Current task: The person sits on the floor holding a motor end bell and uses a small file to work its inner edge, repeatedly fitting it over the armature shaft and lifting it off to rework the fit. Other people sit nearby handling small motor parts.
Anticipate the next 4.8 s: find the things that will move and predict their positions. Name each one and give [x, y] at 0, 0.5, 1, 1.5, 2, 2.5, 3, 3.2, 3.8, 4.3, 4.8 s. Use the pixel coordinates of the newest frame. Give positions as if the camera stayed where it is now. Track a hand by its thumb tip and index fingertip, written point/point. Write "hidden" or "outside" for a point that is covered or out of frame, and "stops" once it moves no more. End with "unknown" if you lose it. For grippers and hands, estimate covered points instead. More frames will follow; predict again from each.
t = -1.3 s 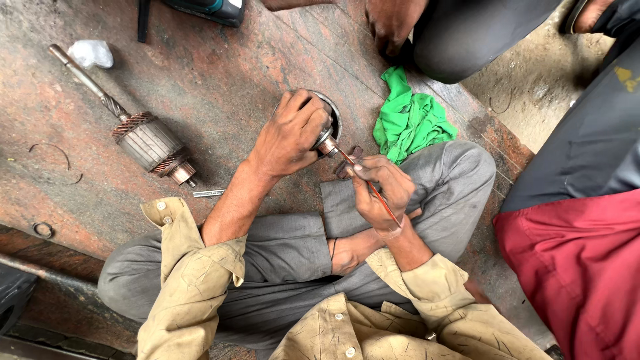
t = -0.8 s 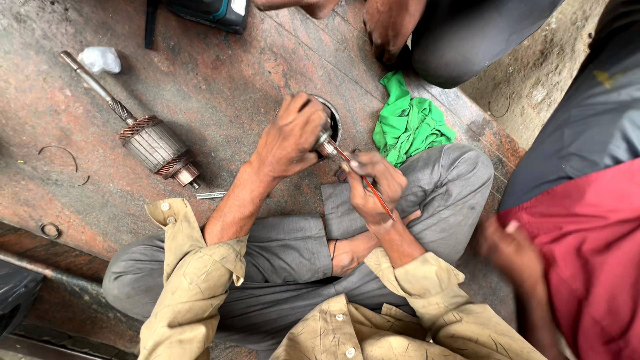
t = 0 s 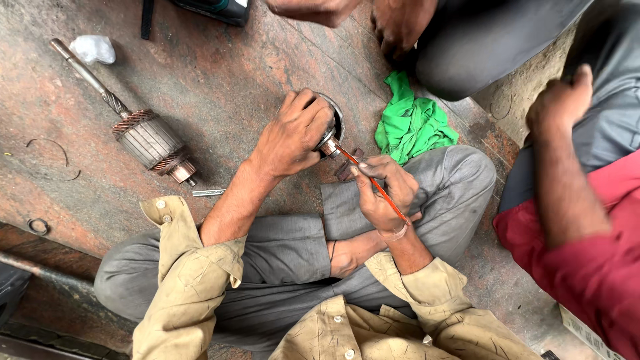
orange hacksaw blade: [373, 184] [371, 189] [368, 181] [366, 180] [370, 185] [364, 180] [365, 182] [364, 181] [368, 183] [401, 166] [399, 156]
left hand: [315, 148]/[325, 120] [315, 150]/[325, 119] [318, 145]/[324, 119] [318, 145]/[323, 119] [318, 143]/[324, 119] [319, 144]/[323, 120] [320, 144]/[323, 120] [321, 143]/[323, 120] [321, 143]/[325, 122] [320, 150]/[328, 129] [331, 150]/[332, 136]
right hand: [355, 167]/[367, 169] [353, 171]/[360, 170] [352, 168]/[361, 166] [352, 166]/[360, 167] [350, 167]/[361, 170] [349, 163]/[360, 169] [349, 164]/[360, 169] [350, 163]/[362, 168] [352, 165]/[361, 168] [377, 154]/[387, 152] [379, 147]/[388, 146]

